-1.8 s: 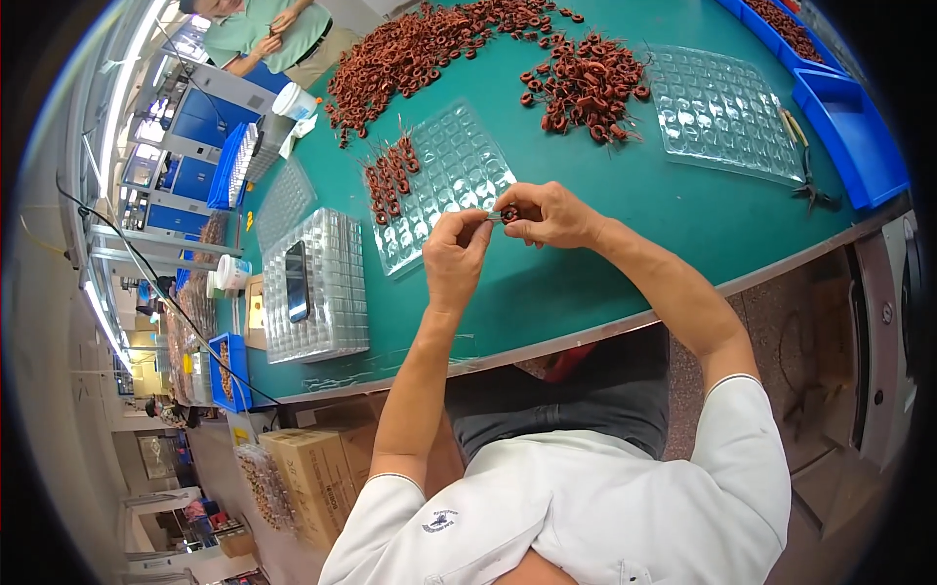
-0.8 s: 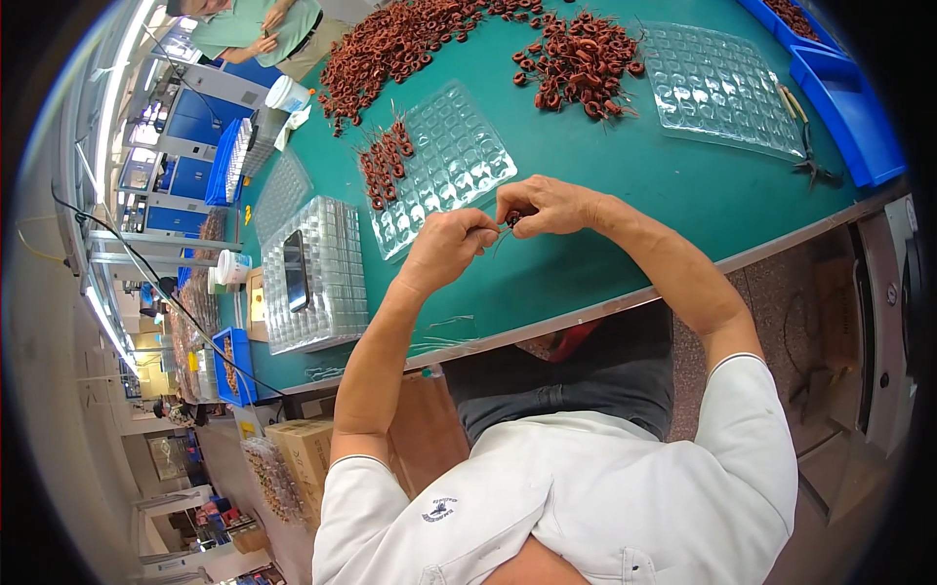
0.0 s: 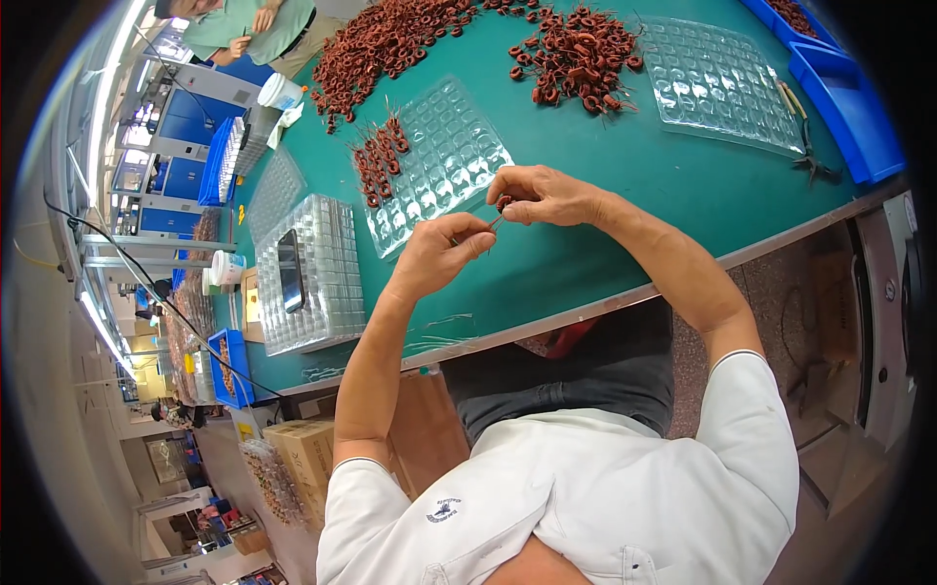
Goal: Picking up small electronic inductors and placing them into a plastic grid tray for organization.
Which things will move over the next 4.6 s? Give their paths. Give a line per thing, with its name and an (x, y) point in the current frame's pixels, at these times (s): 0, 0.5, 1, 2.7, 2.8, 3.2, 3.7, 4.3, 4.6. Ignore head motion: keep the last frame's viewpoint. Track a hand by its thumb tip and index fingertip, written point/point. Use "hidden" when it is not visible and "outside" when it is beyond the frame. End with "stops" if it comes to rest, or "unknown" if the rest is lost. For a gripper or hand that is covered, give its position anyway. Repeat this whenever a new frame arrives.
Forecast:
red wire-wound ring inductor: (507, 203) (512, 215) (511, 201) (505, 248) (504, 248) (488, 239) stops
left hand: (491, 238)/(488, 235) (484, 234)/(482, 231) (488, 221)/(490, 222) (510, 248)/(521, 250) (509, 247)/(520, 249) (494, 232)/(503, 222) (488, 230)/(496, 225) stops
right hand: (510, 220)/(497, 208) (514, 231)/(507, 217) (502, 205)/(504, 197) (489, 234)/(493, 235) (488, 231)/(492, 232) (490, 191)/(484, 182) (487, 225)/(491, 224) (489, 226)/(496, 223) (488, 225)/(497, 218)

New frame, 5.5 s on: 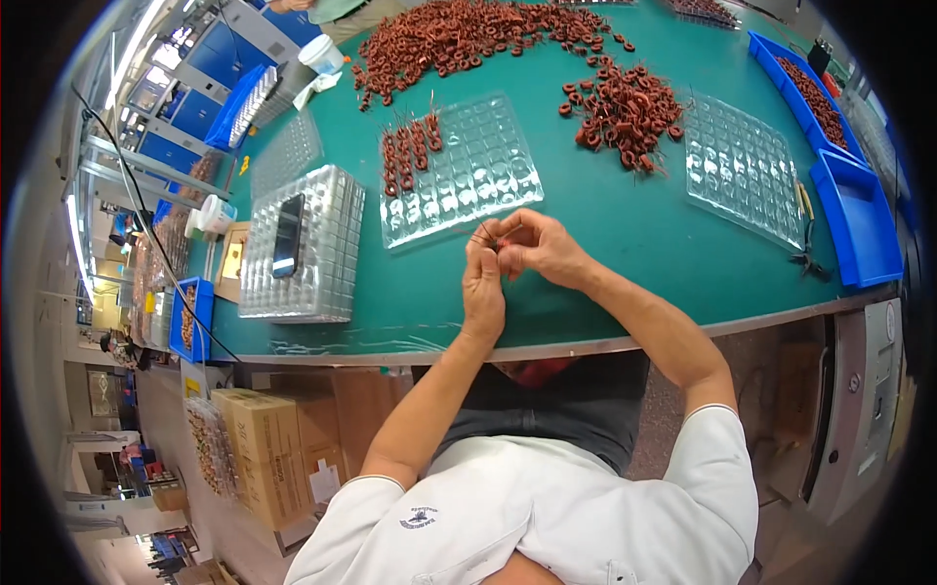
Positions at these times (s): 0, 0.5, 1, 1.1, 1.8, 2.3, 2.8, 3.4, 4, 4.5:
red wire-wound ring inductor: (496, 244) (511, 243) (549, 190) (538, 177) (442, 127) (440, 118) (453, 121) stops
handful of red ring inductors: hidden hidden hidden hidden hidden hidden (443, 66) (566, 54) (603, 192) (603, 192)
left hand: (485, 250)/(492, 226) (498, 237)/(507, 227) (493, 208)/(493, 190) (486, 215)/(490, 202) (462, 218)/(462, 203) (460, 208)/(460, 191) (460, 201)/(460, 183) (475, 206)/(479, 192) (509, 220)/(505, 211) (520, 218)/(524, 207)
right hand: (502, 252)/(500, 239) (525, 247)/(524, 237) (532, 178)/(534, 175) (516, 163)/(522, 163) (421, 121)/(429, 118) (423, 116)/(424, 113) (424, 74)/(424, 60) (530, 63)/(535, 55) (611, 193)/(613, 169) (628, 317)/(626, 288)

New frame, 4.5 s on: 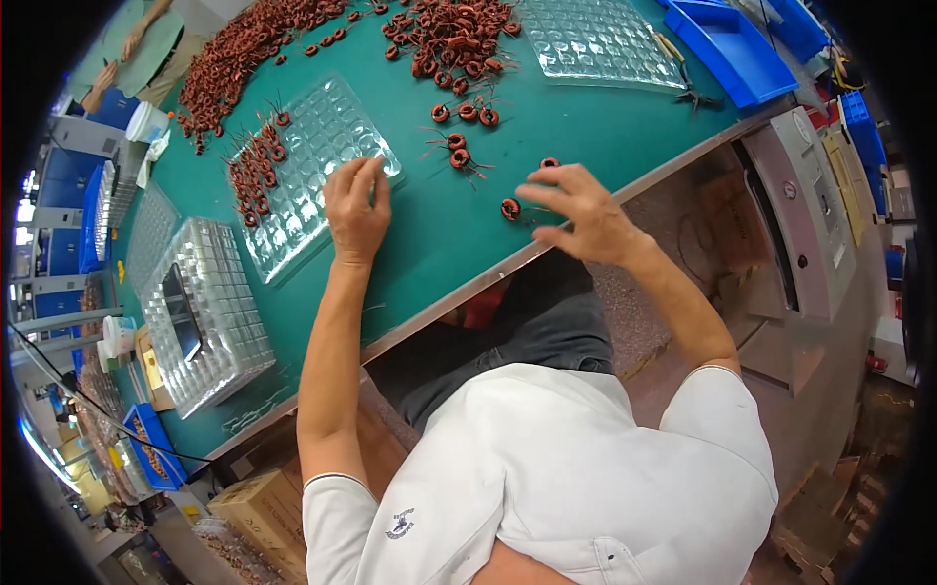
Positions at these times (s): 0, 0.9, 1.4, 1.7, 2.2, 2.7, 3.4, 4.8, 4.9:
red wire-wound ring inductor: (509, 209) (442, 158) (390, 117) (382, 167) (380, 156) (413, 224) (473, 292) (490, 310) (487, 313)
left hand: (382, 175)/(381, 160) (364, 227)/(355, 205) (344, 174)/(330, 152) (340, 180)/(332, 166) (337, 164)/(338, 168) (383, 247)/(397, 254) (423, 293)/(429, 294) (484, 335)/(479, 331) (462, 325)/(454, 308)
right hand: (546, 221)/(530, 192) (435, 171)/(436, 164) (382, 112)/(377, 111) (347, 158)/(343, 162) (364, 164)/(349, 154) (402, 226)/(391, 223) (469, 304)/(457, 297) (495, 330)/(491, 318) (490, 315)/(494, 317)

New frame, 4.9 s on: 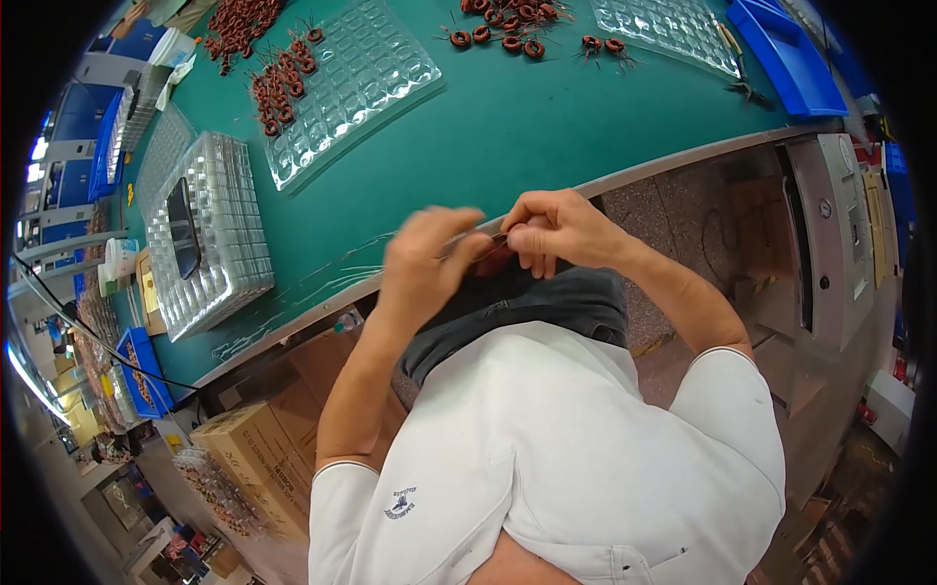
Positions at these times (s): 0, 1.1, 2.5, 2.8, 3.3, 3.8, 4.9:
red wire-wound ring inductor: (508, 240) (481, 277) (474, 265) (465, 270) (458, 253) (458, 239) (390, 145)
left hand: (482, 242)/(476, 222) (447, 305)/(442, 299) (460, 274)/(473, 261) (468, 278)/(478, 268) (450, 257)/(469, 243) (425, 253)/(433, 221) (302, 149)/(291, 135)
right hand: (514, 236)/(518, 241) (467, 299)/(472, 295) (468, 244)/(463, 234) (454, 247)/(453, 252) (465, 214)/(457, 205) (458, 243)/(452, 230) (361, 150)/(357, 143)

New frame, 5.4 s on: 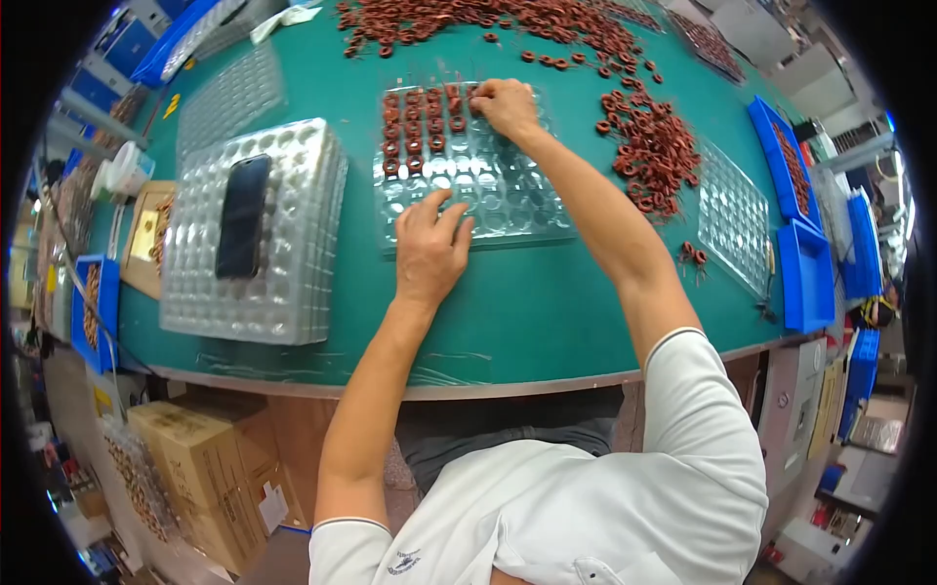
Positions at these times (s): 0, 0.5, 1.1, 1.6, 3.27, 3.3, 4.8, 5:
red wire-wound ring inductor: (597, 191) (597, 191) (620, 199) (587, 337) (571, 388) (571, 386) (564, 397) (565, 402)
left hand: (465, 225)/(461, 208) (461, 225)/(458, 213) (489, 232)/(490, 219) (600, 361)/(592, 349) (583, 397)/(575, 392) (583, 396)/(574, 389) (569, 425)/(576, 423) (576, 427)/(578, 424)
right hand: (466, 103)/(469, 98) (594, 139)/(599, 131) (624, 204)/(630, 196) (620, 347)/(607, 337) (595, 404)/(593, 393) (595, 403)/(593, 392) (587, 428)/(587, 417) (588, 429)/(586, 417)

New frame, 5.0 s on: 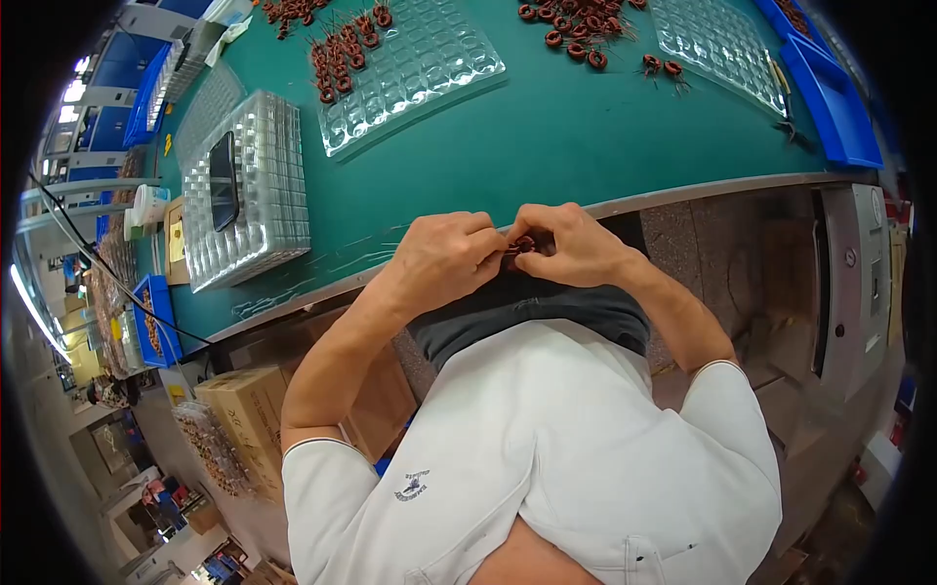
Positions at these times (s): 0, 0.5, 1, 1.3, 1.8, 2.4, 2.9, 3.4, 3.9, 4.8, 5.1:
red wire-wound ring inductor: (523, 246) (522, 243) (529, 254) (526, 251) (522, 248) (539, 235) (504, 241) (509, 275) (441, 229) (441, 176) (399, 126)
left hand: (497, 253)/(498, 249) (497, 249)/(491, 249) (502, 262)/(503, 254) (500, 258)/(508, 251) (495, 263)/(500, 259) (508, 230)/(517, 225) (508, 227)/(518, 212) (515, 281)/(523, 275) (442, 227)/(448, 208) (443, 189)/(458, 184) (401, 128)/(402, 114)
right hand: (523, 259)/(518, 244) (525, 255)/(519, 242) (527, 265)/(527, 251) (528, 265)/(526, 250) (527, 265)/(518, 245) (543, 250)/(535, 213) (514, 254)/(513, 225) (507, 253)/(502, 254) (475, 222)/(470, 205) (429, 155)/(438, 160) (471, 68)/(473, 54)

